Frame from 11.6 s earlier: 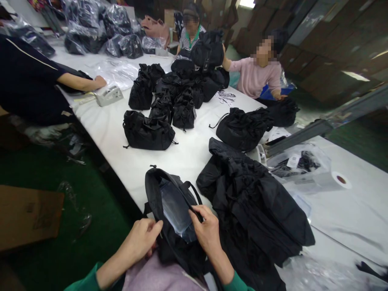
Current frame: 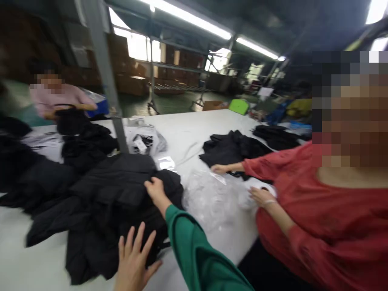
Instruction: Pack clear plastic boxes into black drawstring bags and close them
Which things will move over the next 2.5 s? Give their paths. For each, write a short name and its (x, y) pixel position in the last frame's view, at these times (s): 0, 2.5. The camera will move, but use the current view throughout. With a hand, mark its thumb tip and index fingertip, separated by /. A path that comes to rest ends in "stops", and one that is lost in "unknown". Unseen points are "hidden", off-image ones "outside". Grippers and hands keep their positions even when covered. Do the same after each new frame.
pile of flat black bags: (109, 210) (133, 203)
left hand: (155, 256)/(155, 236) (210, 221)/(214, 213)
right hand: (146, 189)/(150, 184) (235, 202)/(233, 208)

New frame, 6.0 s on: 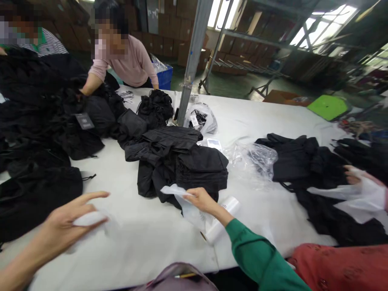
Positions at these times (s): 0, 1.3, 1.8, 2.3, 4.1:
roll of white plastic bags: (221, 221) (238, 224) (221, 216) (224, 219) hidden
thin white plastic bag: (191, 209) (194, 254) (193, 262) (195, 265) (239, 225)
left hand: (125, 224)/(127, 208) (218, 220)/(216, 218) (204, 237)/(197, 220) (208, 240)/(201, 225) (233, 195)/(226, 196)
right hand: (185, 196)/(187, 202) (234, 239)/(237, 234) (227, 230)/(227, 228) (233, 221)/(226, 222) (289, 242)/(286, 242)

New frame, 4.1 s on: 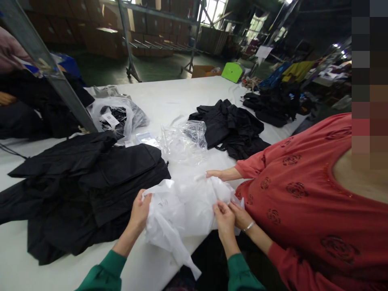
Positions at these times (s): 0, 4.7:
left hand: (152, 192)/(150, 195) (182, 132)/(181, 131)
right hand: (215, 203)/(216, 202) (199, 157)/(196, 156)

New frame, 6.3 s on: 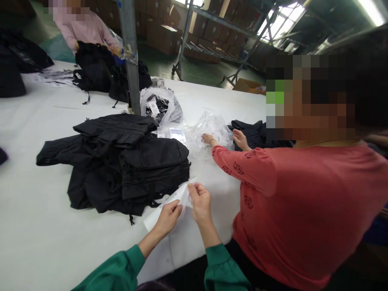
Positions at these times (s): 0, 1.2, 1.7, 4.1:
thin white plastic bag: (181, 198) (153, 261) (122, 237) (77, 271)
left hand: (183, 206)/(185, 209) (106, 275)/(117, 276) (62, 268)/(84, 178) unknown
right hand: (191, 183)/(191, 187) (192, 242)/(214, 212) (141, 229)/(135, 236) (104, 239)/(108, 247)

